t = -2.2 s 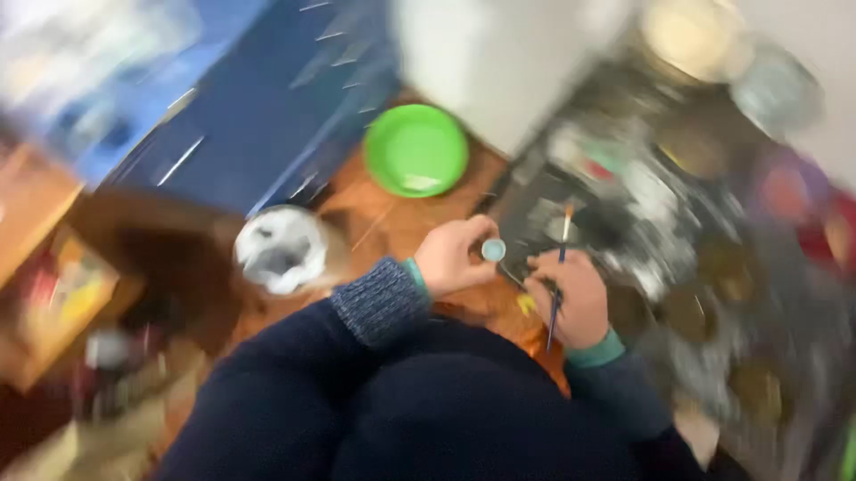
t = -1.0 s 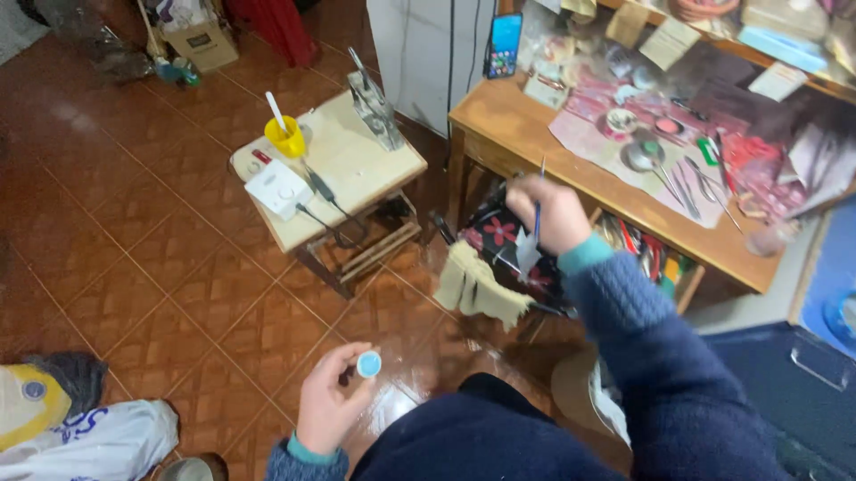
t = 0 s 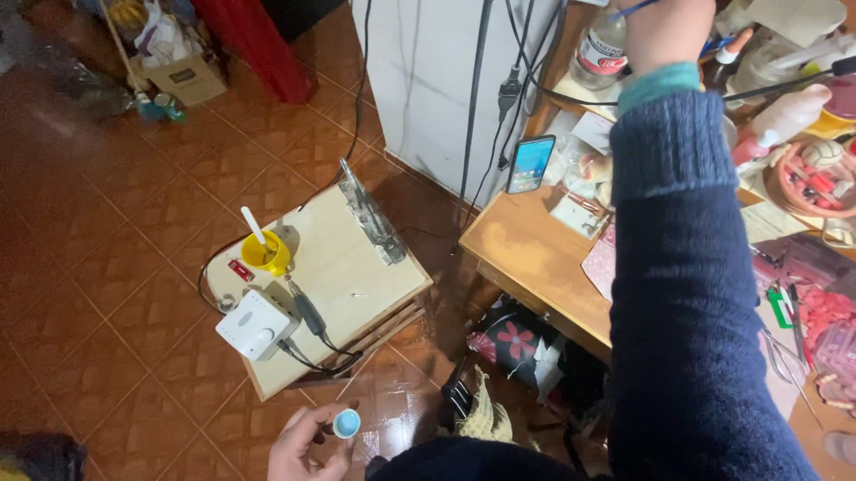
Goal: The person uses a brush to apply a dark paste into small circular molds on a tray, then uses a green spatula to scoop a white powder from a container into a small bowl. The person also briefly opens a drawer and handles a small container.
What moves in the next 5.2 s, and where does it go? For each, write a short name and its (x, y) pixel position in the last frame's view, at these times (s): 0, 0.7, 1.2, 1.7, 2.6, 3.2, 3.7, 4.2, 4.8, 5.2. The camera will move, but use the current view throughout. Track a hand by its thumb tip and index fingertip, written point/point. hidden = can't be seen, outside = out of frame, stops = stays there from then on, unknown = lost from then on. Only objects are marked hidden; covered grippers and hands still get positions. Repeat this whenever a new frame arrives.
blue-handled paintbrush: (592, 134) (471, 380) (356, 470) (362, 457) (390, 418) (621, 123) (597, 195) (580, 247) outside outside
small light-blue bottle cap: (346, 424) (388, 394) (345, 439) (362, 422) (374, 401) (324, 410) (320, 432) (332, 439) outside outside
clear bottle with red and white label: (552, 153) (441, 372) (373, 461) (367, 459) (362, 436) (541, 144) (610, 75) (587, 95) hidden hidden
left hand: (347, 444)/(344, 408) (369, 431)/(372, 388) outside/(319, 447) (338, 472)/(334, 426) (350, 447)/(348, 403) (314, 440)/(315, 403) (317, 459)/(312, 424) (325, 468)/(328, 431) outside outside

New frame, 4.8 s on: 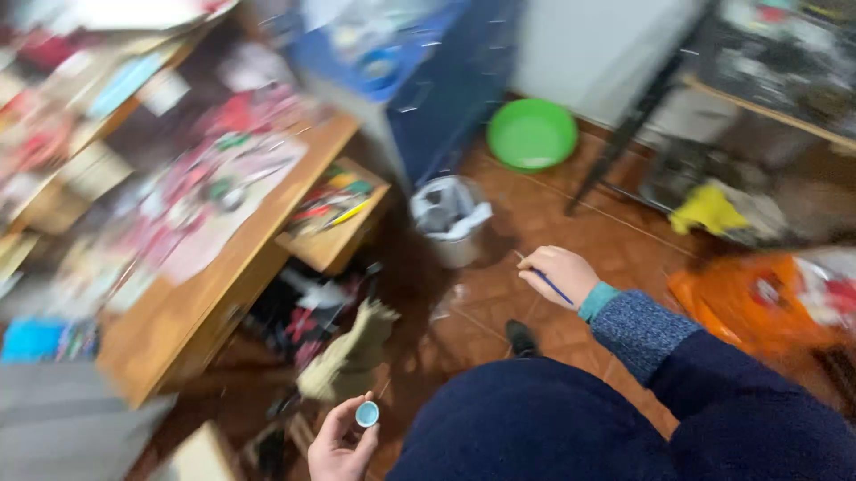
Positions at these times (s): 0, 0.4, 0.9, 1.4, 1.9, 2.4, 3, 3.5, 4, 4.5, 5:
blue-handled paintbrush: (544, 278) (761, 269) outside outside outside outside (825, 51) (811, 50) outside outside (850, 8)
small light-blue bottle cap: (366, 414) (549, 256) (731, 110) (770, 64) stops
round brass mold: hidden (831, 99) (831, 99) (824, 90) (836, 55) (796, 58) (752, 53) (744, 48) (742, 59) (747, 57) (756, 55)
left hand: (377, 426)/(364, 401) (570, 263)/(562, 242) (754, 111)/(749, 86) (778, 58)/(795, 37) (804, 58)/(818, 26) outside/(829, 18) (742, 8)/(797, 20) outside/(782, 15) (744, 9)/(776, 25) (753, 4)/(784, 24) (757, 10)/(784, 23)
right hand: (526, 278)/(525, 269) (738, 254)/(736, 248) (846, 202)/(845, 194) (828, 98)/outside (836, 52)/outside outside (816, 43)/(809, 42) (801, 45)/(799, 44) outside outside (834, 0)/(828, 4)

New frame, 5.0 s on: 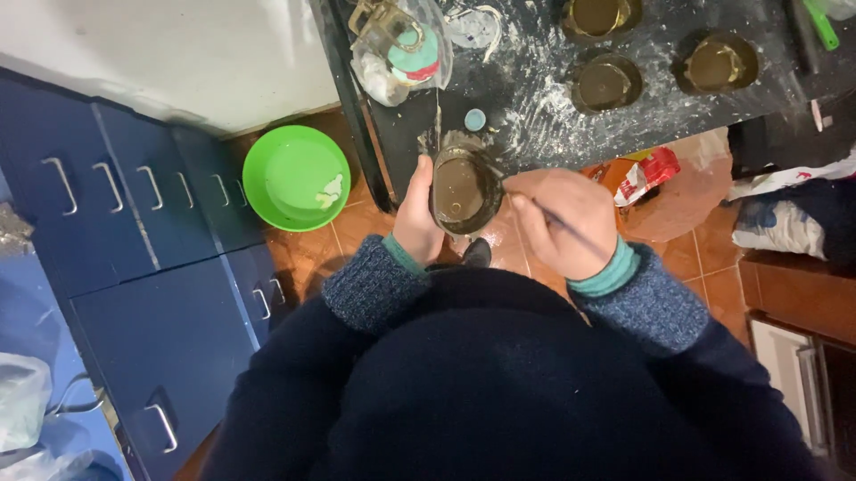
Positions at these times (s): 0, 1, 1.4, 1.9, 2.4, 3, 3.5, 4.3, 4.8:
blue-handled paintbrush: (542, 211) (542, 225) (538, 228) (544, 225) (549, 131) (552, 127) (506, 205) (534, 207) (553, 212)
round brass mold: (465, 188) (482, 199) (485, 198) (485, 198) (439, 167) (432, 164) (452, 175) (466, 181) (471, 181)
left hand: (423, 163)/(469, 176) (448, 163)/(495, 169) (452, 160)/(500, 166) (454, 160)/(502, 169) (392, 140)/(452, 133) (382, 137)/(441, 116) (415, 144)/(466, 135) (433, 147)/(477, 150) (436, 148)/(480, 149)
right hand: (515, 202)/(510, 201) (511, 222)/(500, 212) (515, 214)/(508, 202) (518, 214)/(511, 202) (538, 125)/(530, 119) (528, 125)/(517, 118) (476, 195)/(465, 185) (495, 212)/(488, 207) (515, 198)/(510, 197)

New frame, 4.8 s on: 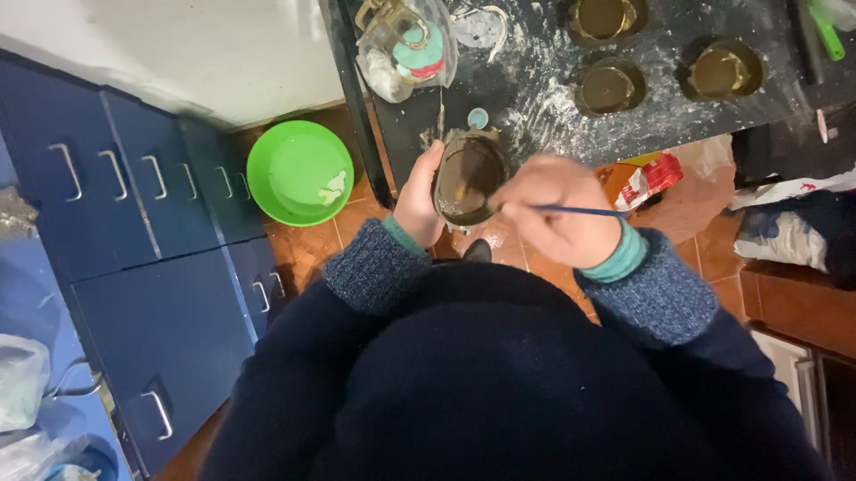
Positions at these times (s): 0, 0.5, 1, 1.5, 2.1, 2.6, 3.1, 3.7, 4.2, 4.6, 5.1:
blue-handled paintbrush: (548, 208) (537, 189) (537, 184) (570, 124) (537, 126) (525, 177) (542, 155) (518, 153) (536, 151) (545, 151) (508, 184)
round brass mold: (469, 178) (475, 178) (475, 177) (438, 163) (433, 150) (447, 151) (452, 150) (468, 163) (483, 166) (490, 167) (467, 216)
left hand: (436, 143)/(480, 146) (439, 148)/(475, 147) (438, 152)/(474, 151) (396, 148)/(441, 138) (434, 182)/(400, 109) (460, 194)/(426, 108) (468, 197)/(431, 107) (467, 210)/(449, 115) (467, 222)/(449, 123) (438, 199)/(455, 121) (424, 167)/(488, 179)
right hand: (511, 194)/(506, 193) (515, 178)/(515, 173) (511, 180)/(515, 179) (556, 123)/(547, 121) (515, 125)/(510, 118) (501, 163)/(493, 162) (521, 153)/(516, 155) (478, 220)/(506, 150) (495, 212)/(524, 153) (501, 212)/(532, 151) (487, 258)/(501, 192)

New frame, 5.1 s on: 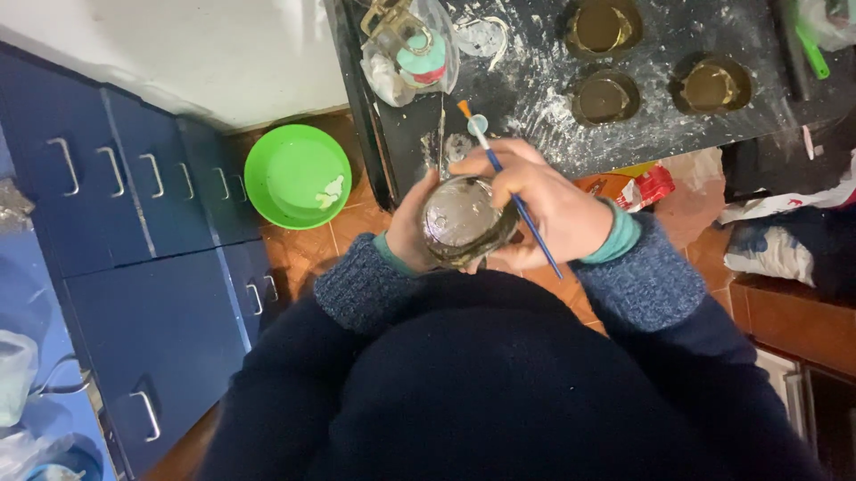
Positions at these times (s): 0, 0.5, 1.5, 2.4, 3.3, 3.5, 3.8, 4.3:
blue-handled paintbrush: (510, 188) (527, 128) (533, 163) (541, 176) (561, 166) (501, 186) (514, 181) (522, 177)
round brass mold: (468, 219) (419, 168) (446, 173) (458, 167) (449, 164) (464, 178) (478, 182) (487, 180)
left hand: (426, 172)/(489, 185) (374, 165)/(424, 134) (418, 165)/(444, 135) (433, 179)/(444, 125) (427, 187)/(434, 119) (448, 192)/(448, 126) (436, 189)/(453, 129) (417, 185)/(443, 120)
right hand: (487, 260)/(503, 195) (514, 127)/(507, 121) (499, 157)/(502, 164) (506, 167)/(506, 169) (536, 172)/(527, 167) (451, 241)/(493, 171) (467, 220)/(505, 173) (487, 226)/(512, 171)

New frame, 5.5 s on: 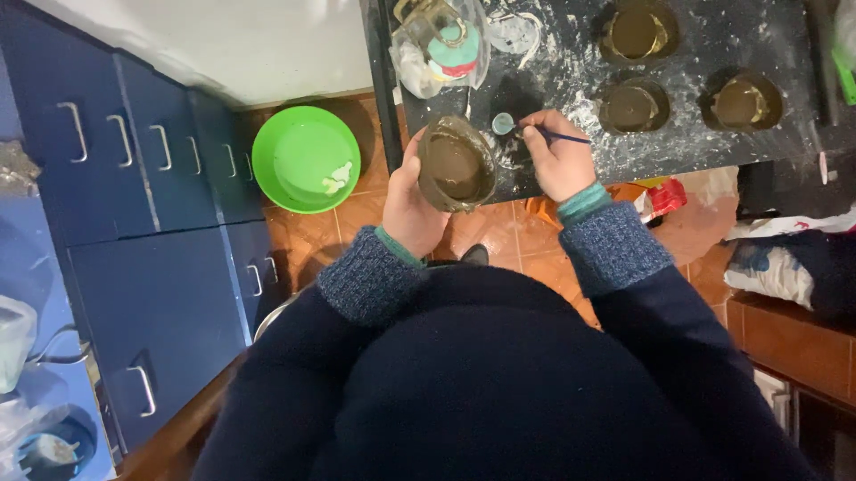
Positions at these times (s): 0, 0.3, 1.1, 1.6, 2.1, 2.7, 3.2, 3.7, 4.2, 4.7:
blue-handled paintbrush: (548, 134) (557, 165) (585, 176) (587, 183) (576, 185) (592, 200) (567, 189) (608, 208) (782, 107) outside
round brass mold: (456, 164) (459, 170) (470, 175) (476, 171) (481, 171) (481, 172) (515, 194) (561, 209) (749, 98) (730, 15)
left hand: (411, 159)/(437, 126) (419, 147)/(453, 129) (438, 153)/(473, 141) (451, 166)/(470, 129) (464, 178)/(472, 126) (462, 197)/(467, 122) (504, 226)/(496, 140) (485, 240)/(494, 153) (498, 210)/(504, 177) (522, 178)/(517, 151)
right hand: (531, 130)/(528, 126) (546, 147)/(533, 141) (549, 168)/(542, 173) (552, 172)/(550, 179) (545, 175)/(547, 180) (560, 185)/(556, 194) (496, 248)/(553, 186) (543, 244)/(603, 205) (719, 136)/(782, 87) (726, 58)/outside

